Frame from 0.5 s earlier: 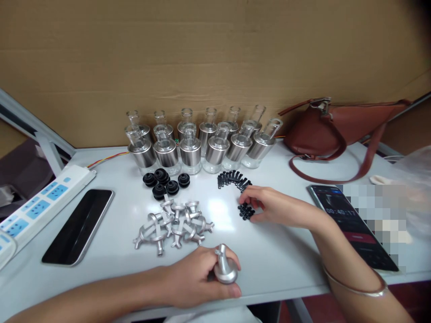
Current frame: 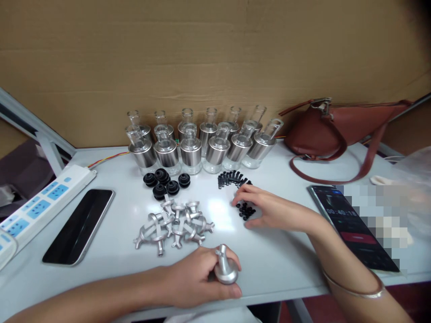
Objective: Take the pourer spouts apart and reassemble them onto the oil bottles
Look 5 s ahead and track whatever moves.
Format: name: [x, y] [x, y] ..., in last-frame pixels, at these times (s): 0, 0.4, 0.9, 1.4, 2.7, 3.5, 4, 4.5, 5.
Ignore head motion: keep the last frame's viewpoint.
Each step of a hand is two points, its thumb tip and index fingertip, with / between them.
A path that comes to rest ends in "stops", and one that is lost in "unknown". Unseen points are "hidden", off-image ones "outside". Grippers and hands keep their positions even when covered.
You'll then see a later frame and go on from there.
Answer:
silver pourer spout: [226, 266] [226, 266] [221, 261] [231, 241] [220, 225] [216, 231] [231, 266] [209, 218] [211, 192]
black ribbed rubber stopper: hidden hidden hidden [221, 239] [212, 224] [210, 231] [218, 266] [136, 170] [144, 175]
left hand: [242, 296]/[238, 276] [242, 297]/[238, 277] [246, 283]/[227, 287] [230, 246]/[226, 256] [212, 224]/[211, 223] [210, 230]/[203, 227] [208, 263]/[197, 257] [136, 174]/[130, 174] [144, 175]/[144, 176]
right hand: [249, 222]/[235, 208] [249, 218]/[238, 210] [225, 258]/[217, 240] [225, 232]/[237, 241] [226, 222]/[223, 233] [219, 228]/[223, 249] [232, 269]/[226, 264] [226, 213]/[204, 205] [217, 201]/[216, 207]

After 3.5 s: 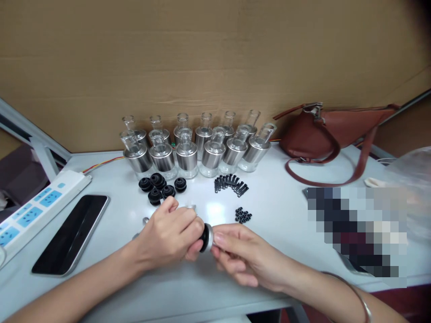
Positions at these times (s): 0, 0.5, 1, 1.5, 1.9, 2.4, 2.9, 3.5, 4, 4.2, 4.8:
silver pourer spout: [210, 238] [224, 275] [202, 225] [206, 198] [192, 213] [192, 217] [192, 216] [188, 217] [173, 228] [170, 227] hidden
black ribbed rubber stopper: [204, 238] [210, 275] [131, 175] [140, 180] stops
pile of silver pourer spouts: [165, 233] [165, 233] [165, 233] [165, 233] [165, 233] [165, 233] [165, 233] [165, 233] [165, 233] [166, 235] [174, 230]
left hand: [203, 237]/[198, 233] [198, 274]/[190, 266] [131, 179]/[125, 180] [140, 180]/[140, 181] [140, 180]/[140, 182] [140, 179]/[141, 182] [144, 180]/[144, 184] [142, 182]/[145, 181] [144, 222]/[133, 198] [136, 267]/[151, 222] [128, 263]/[163, 211]
right hand: [213, 235]/[218, 256] [225, 278]/[220, 273] [220, 220]/[197, 212] [212, 207]/[211, 213] [208, 214]/[203, 222] [209, 214]/[202, 217] [210, 214]/[202, 218] [203, 221]/[199, 230] [199, 238]/[174, 234] [196, 244]/[178, 238] [202, 258]/[191, 201]

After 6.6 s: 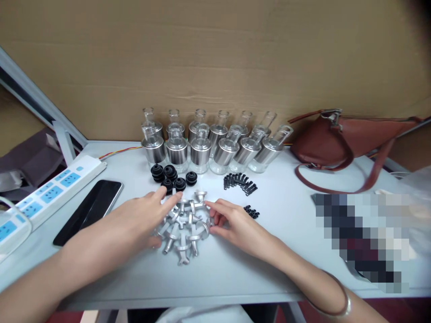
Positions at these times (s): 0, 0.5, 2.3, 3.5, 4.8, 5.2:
pile of silver pourer spouts: [185, 226] [195, 228] [176, 220] stops
silver pourer spout: [203, 229] hidden [205, 233] [224, 241] [223, 228] [223, 228]
left hand: [154, 235]/[180, 196] [180, 254]/[207, 202] unknown
right hand: [211, 229]/[198, 206] [207, 239]/[201, 193] [215, 235]/[209, 231] [227, 223]/[224, 228] [228, 211]/[228, 216] [227, 212]/[229, 220]

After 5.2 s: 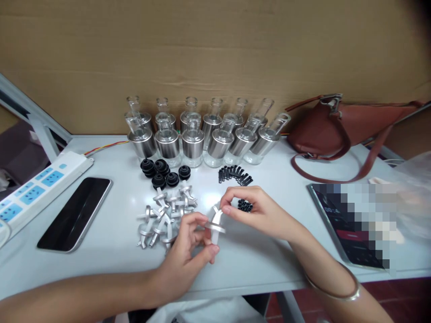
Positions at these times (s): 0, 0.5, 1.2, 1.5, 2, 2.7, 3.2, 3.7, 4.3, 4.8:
silver pourer spout: [215, 224] [214, 227] [215, 230] [215, 230] [217, 232] [216, 231] [217, 232] [218, 233] [218, 234] [219, 243]
small black spout cap: hidden hidden hidden [243, 187] [242, 196] [215, 197] [196, 193] [196, 193] [196, 193] hidden
left hand: [215, 242]/[205, 224] [215, 245]/[212, 224] [218, 247]/[219, 233] [217, 247]/[221, 232] [219, 252]/[222, 234] [219, 250]/[223, 233] [220, 250]/[222, 233] [220, 256]/[223, 237] [220, 255]/[222, 237] [223, 262]/[225, 244]
right hand: [220, 207]/[223, 216] [218, 208]/[217, 213] [228, 193]/[226, 200] [244, 184]/[243, 190] [245, 195]/[242, 200] [221, 193]/[216, 198] [229, 191]/[224, 196] [202, 203]/[193, 191] [204, 198]/[196, 194] [200, 229]/[190, 221]

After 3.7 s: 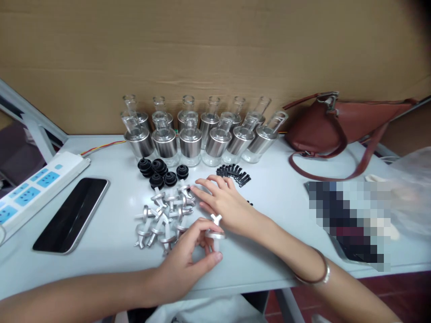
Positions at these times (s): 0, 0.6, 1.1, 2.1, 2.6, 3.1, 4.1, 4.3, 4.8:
silver pourer spout: [215, 232] [216, 233] [217, 242] [226, 257] [228, 254] [212, 224] [209, 222] [209, 222] [207, 225]
small black spout cap: [194, 192] [194, 192] hidden hidden hidden [215, 197] [220, 207] [219, 208] [217, 210]
left hand: [218, 255]/[221, 236] [218, 254]/[220, 236] [221, 261]/[223, 243] [229, 283]/[232, 264] [227, 279]/[233, 260] [215, 242]/[216, 226] [211, 235]/[216, 223] [210, 234]/[215, 223] [205, 234]/[214, 226]
right hand: [200, 202]/[191, 190] [202, 197]/[195, 194] [198, 228]/[188, 220] [188, 230]/[175, 223] [198, 217]/[200, 222] [216, 199]/[211, 201] [219, 208]/[220, 206] [218, 209]/[220, 207] [216, 214]/[216, 209]

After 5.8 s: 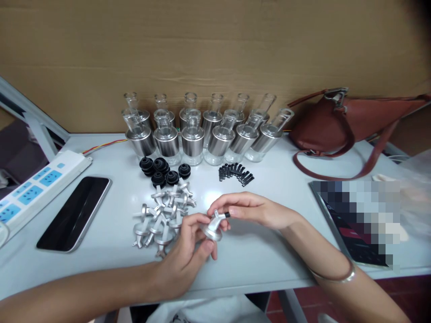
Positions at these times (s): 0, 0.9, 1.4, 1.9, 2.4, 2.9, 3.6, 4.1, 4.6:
silver pourer spout: [213, 229] [211, 227] [222, 229] [229, 199] [228, 199] [230, 187] [220, 206] [220, 205] [216, 209]
black ribbed rubber stopper: [159, 164] [159, 164] [159, 164] [159, 164] [161, 165] [189, 187] [204, 205] [208, 204] [205, 209]
left hand: [209, 239]/[211, 225] [208, 237]/[205, 224] [225, 246]/[217, 225] [150, 162]/[148, 165] [153, 164]/[150, 167] [175, 186]/[172, 190] [195, 206]/[189, 207] [199, 211]/[191, 212] [197, 214]/[191, 213]
right hand: [229, 213]/[209, 215] [223, 210]/[210, 214] [219, 217]/[219, 217] [232, 190]/[230, 194] [233, 189]/[231, 192] [238, 189]/[235, 181] [227, 211]/[223, 206] [225, 211]/[220, 206] [222, 216]/[215, 212]

